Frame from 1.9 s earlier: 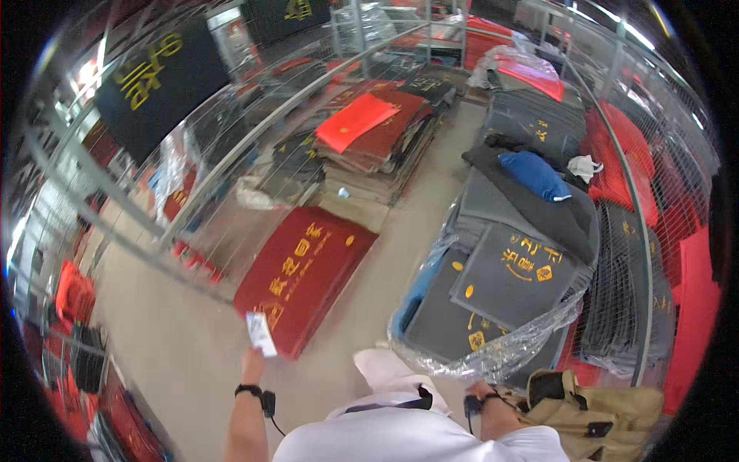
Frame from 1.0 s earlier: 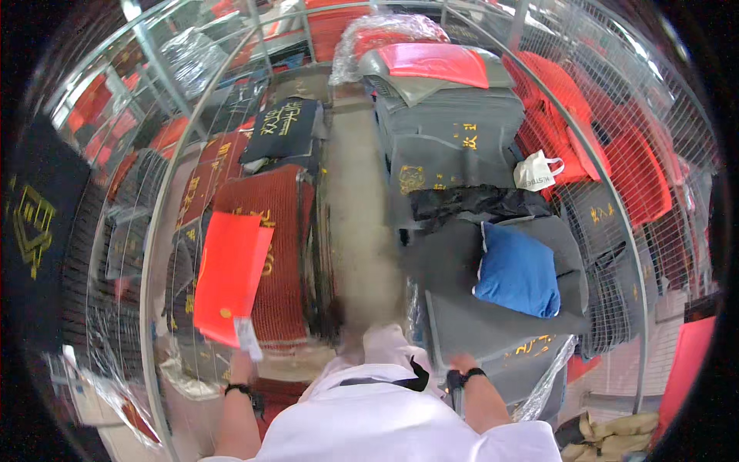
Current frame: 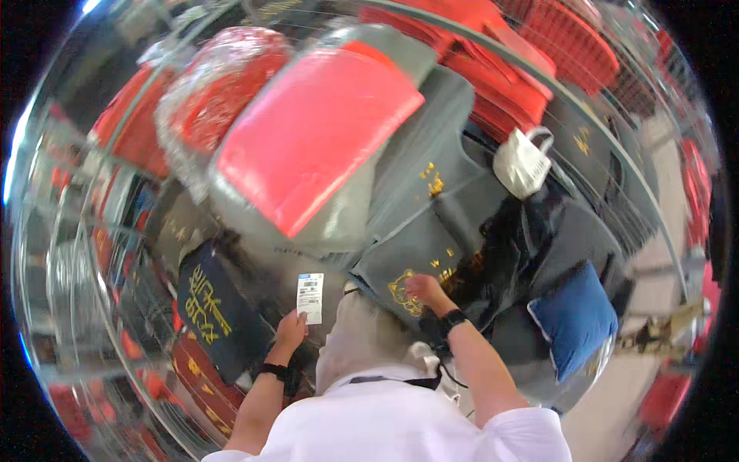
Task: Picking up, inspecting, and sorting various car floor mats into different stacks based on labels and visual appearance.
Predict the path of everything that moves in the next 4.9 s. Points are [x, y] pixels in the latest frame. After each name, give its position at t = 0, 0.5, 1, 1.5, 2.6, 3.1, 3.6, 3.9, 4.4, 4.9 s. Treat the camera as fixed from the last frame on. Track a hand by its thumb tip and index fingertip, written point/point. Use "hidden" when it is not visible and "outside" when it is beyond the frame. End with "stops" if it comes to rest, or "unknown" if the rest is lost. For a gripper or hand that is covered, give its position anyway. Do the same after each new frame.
white shipping labels: [309, 298] [339, 283] [348, 297] [368, 267] [335, 135] hidden hidden hidden [676, 354] [690, 323]
gray welcome mat with cat design: [425, 256] [414, 246] [449, 279] [467, 311] [546, 403] outside outside outside outside [637, 418]
gray welcome mat with cat design: hidden hidden [387, 276] [398, 232] [370, 259] [565, 253] [643, 368] [641, 391] [645, 385] [667, 353]
left hand: [298, 320]/[299, 323] [334, 293]/[334, 301] [345, 297]/[341, 300] [360, 275]/[354, 277] [303, 158]/[305, 150] unknown
right hand: [403, 282]/[397, 285] [363, 270]/[370, 261] [435, 315]/[440, 306] [469, 349]/[471, 343] outside outside outside outside outside [641, 431]/[641, 430]

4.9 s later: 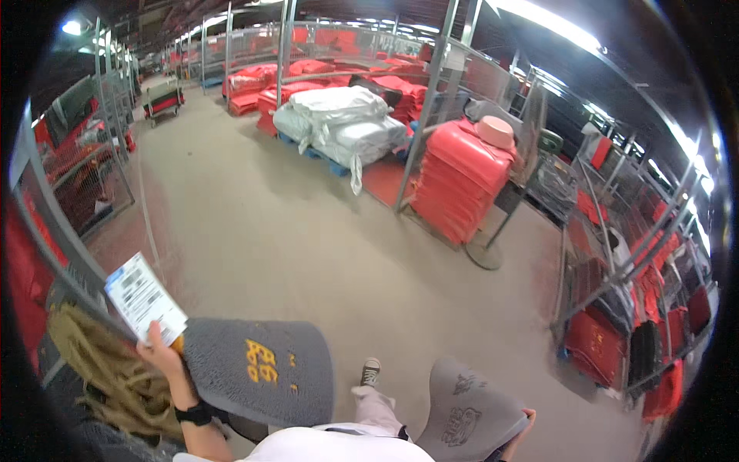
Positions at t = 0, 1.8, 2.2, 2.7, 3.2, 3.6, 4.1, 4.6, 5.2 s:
white shipping labels: [146, 300] [189, 81] [193, 68] [215, 56] [182, 78] [184, 79] [188, 69] [162, 57] [167, 83]
gray welcome mat with cat design: [470, 416] [266, 105] [235, 81] [220, 72] [207, 76] [226, 61] [218, 55] [193, 44] [178, 78]
gray welcome mat with cat design: [260, 370] [210, 101] [207, 83] [205, 64] [200, 68] [202, 64] [197, 56] [175, 54] [160, 85]
left hand: [148, 323]/[150, 322] [190, 80]/[187, 83] [194, 67]/[192, 70] [212, 57]/[214, 59] [183, 78]/[183, 80] [186, 78]/[187, 81] [188, 69]/[189, 70] [164, 59]/[162, 59] [169, 82]/[170, 83]
right hand: [523, 414]/[521, 414] [270, 80]/[270, 79] [231, 65]/[231, 67] [211, 59]/[210, 63] [207, 63]/[207, 65] [216, 51]/[216, 52] [211, 42]/[212, 41] [189, 42]/[188, 42] [170, 80]/[169, 83]

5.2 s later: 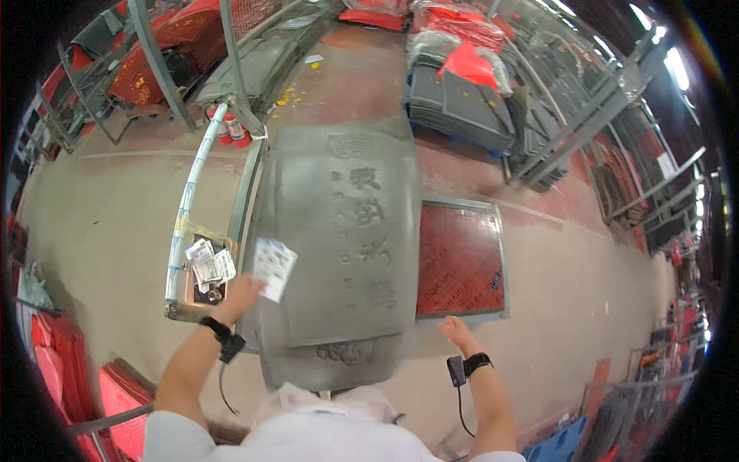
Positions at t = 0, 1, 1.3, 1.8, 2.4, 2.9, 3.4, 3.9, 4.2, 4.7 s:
white shipping labels: [274, 269] [277, 353] [259, 342] [276, 284] [252, 247] [247, 250] [409, 277] [428, 313] [440, 338] [443, 270]
gray welcome mat with cat design: [344, 231] [340, 260] [339, 257] [349, 260] [327, 245] [323, 250] [315, 247] [315, 247] [321, 243] [324, 238]
left hand: [266, 282]/[263, 282] [272, 369]/[268, 365] [263, 356]/[257, 351] [273, 303]/[266, 304] [241, 259]/[232, 263] [240, 260]/[230, 259] [393, 302]/[389, 302] [406, 319]/[403, 318] [398, 282]/[408, 280] [399, 282]/[401, 279]
right hand: [441, 324]/[445, 318] [443, 361]/[446, 357] [438, 318]/[436, 319] [439, 316]/[442, 309] [402, 312]/[406, 312] [401, 308]/[414, 300] [427, 291]/[431, 290] [443, 299]/[442, 292] [453, 334]/[450, 333] [451, 281]/[450, 277]

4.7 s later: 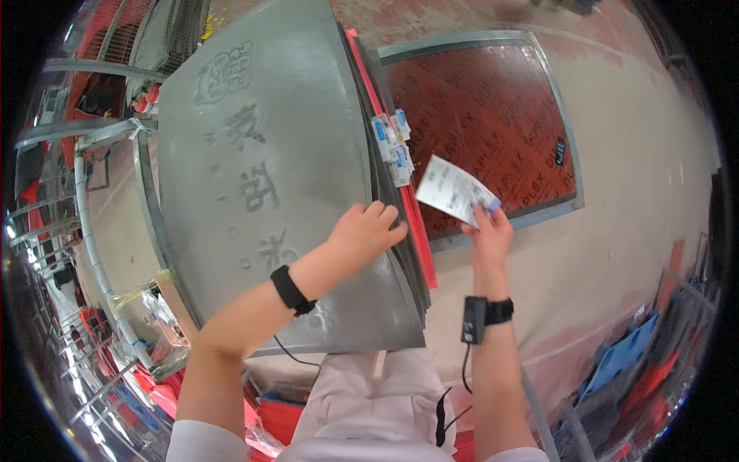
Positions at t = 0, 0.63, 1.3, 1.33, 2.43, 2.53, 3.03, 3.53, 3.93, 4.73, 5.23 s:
white shipping labels: [456, 192] [393, 157] hidden hidden hidden hidden hidden hidden hidden hidden hidden
gray welcome mat with cat design: [277, 185] [296, 215] stops
single white shipping label: hidden hidden hidden hidden outside outside outside outside outside [338, 455] [339, 452]
left hand: [375, 240]/[378, 234] [338, 338]/[336, 322] [394, 451]/[394, 446] [392, 451]/[392, 446] outside/[351, 461] outside outside outside outside [357, 459]/[353, 459] [354, 457]/[347, 457]
right hand: [475, 207]/[474, 197] [435, 224]/[432, 209] [417, 316]/[415, 310] [404, 314]/[403, 309] outside outside outside [322, 434]/[316, 426] outside/[303, 458] [326, 454]/[330, 454] [331, 452]/[328, 451]

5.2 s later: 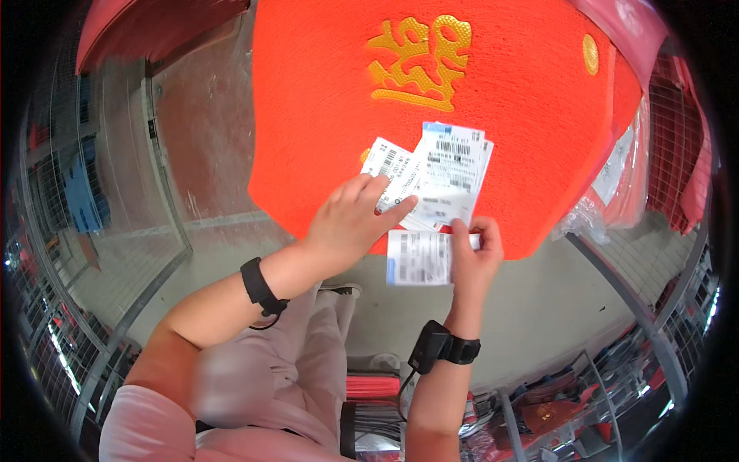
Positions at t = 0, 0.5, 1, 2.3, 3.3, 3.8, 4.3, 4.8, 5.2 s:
metal platform cart: [375, 410] [375, 410] [375, 410] [375, 410] [375, 410] [388, 418] [420, 415] [477, 409] [549, 389]
stack of white shipping labels: [430, 176] [424, 181] [435, 172] [396, 227] [458, 327] [573, 358] [602, 339] [635, 301] [652, 314]
single white shipping label: [420, 258] [444, 282] [435, 249] hidden hidden hidden hidden hidden hidden
left hand: [377, 220]/[410, 199] [374, 213]/[408, 188] [374, 219]/[411, 204] [357, 226]/[388, 199] [462, 350]/[485, 333] [574, 364]/[575, 356] [604, 344]/[603, 340] [637, 306]/[636, 303] [654, 314]/[653, 311]
right hand: [460, 224]/[468, 226] [481, 253]/[483, 244] [481, 244]/[488, 231] [404, 233]/[423, 218] outside [439, 446]/[431, 444] [469, 443]/[465, 445] [533, 420]/[528, 422] [592, 384]/[589, 386]

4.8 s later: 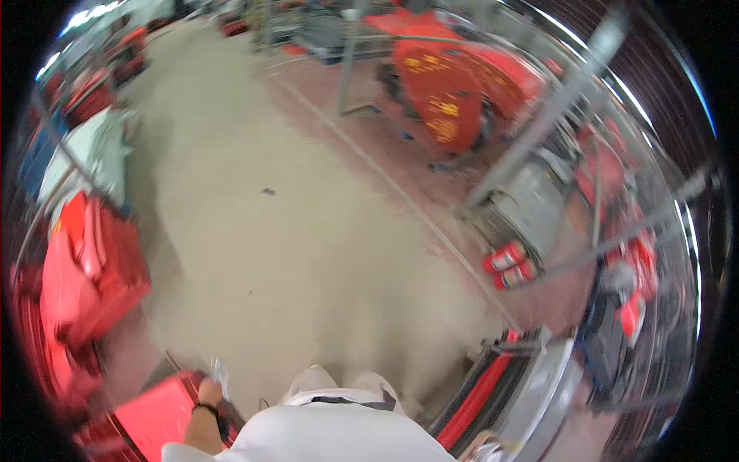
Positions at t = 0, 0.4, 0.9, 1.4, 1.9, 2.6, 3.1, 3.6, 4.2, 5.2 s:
metal platform cart: [520, 398] [424, 279] [275, 122] [205, 80] [191, 51] [183, 33] [171, 20] [171, 17] [172, 9] [184, 1]
stack of white shipping labels: [219, 378] [181, 232] [102, 247] [108, 125] [104, 109] [110, 77] [115, 58] [130, 42] [157, 21] outside
left hand: [219, 382]/[220, 384] [175, 240]/[176, 239] [99, 254]/[100, 258] [104, 127]/[104, 130] [101, 110]/[101, 113] [112, 75]/[111, 78] [116, 58]/[114, 60] [131, 42]/[129, 43] [155, 21]/[155, 22] outside
right hand: [496, 449]/[500, 450] [397, 270]/[405, 273] [262, 117]/[268, 119] [199, 86]/[203, 88] [182, 60]/[184, 62] [173, 39]/[174, 41] [165, 23]/[167, 21] [164, 19]/[164, 20] [163, 13]/[163, 13] [168, 9]/[167, 9]

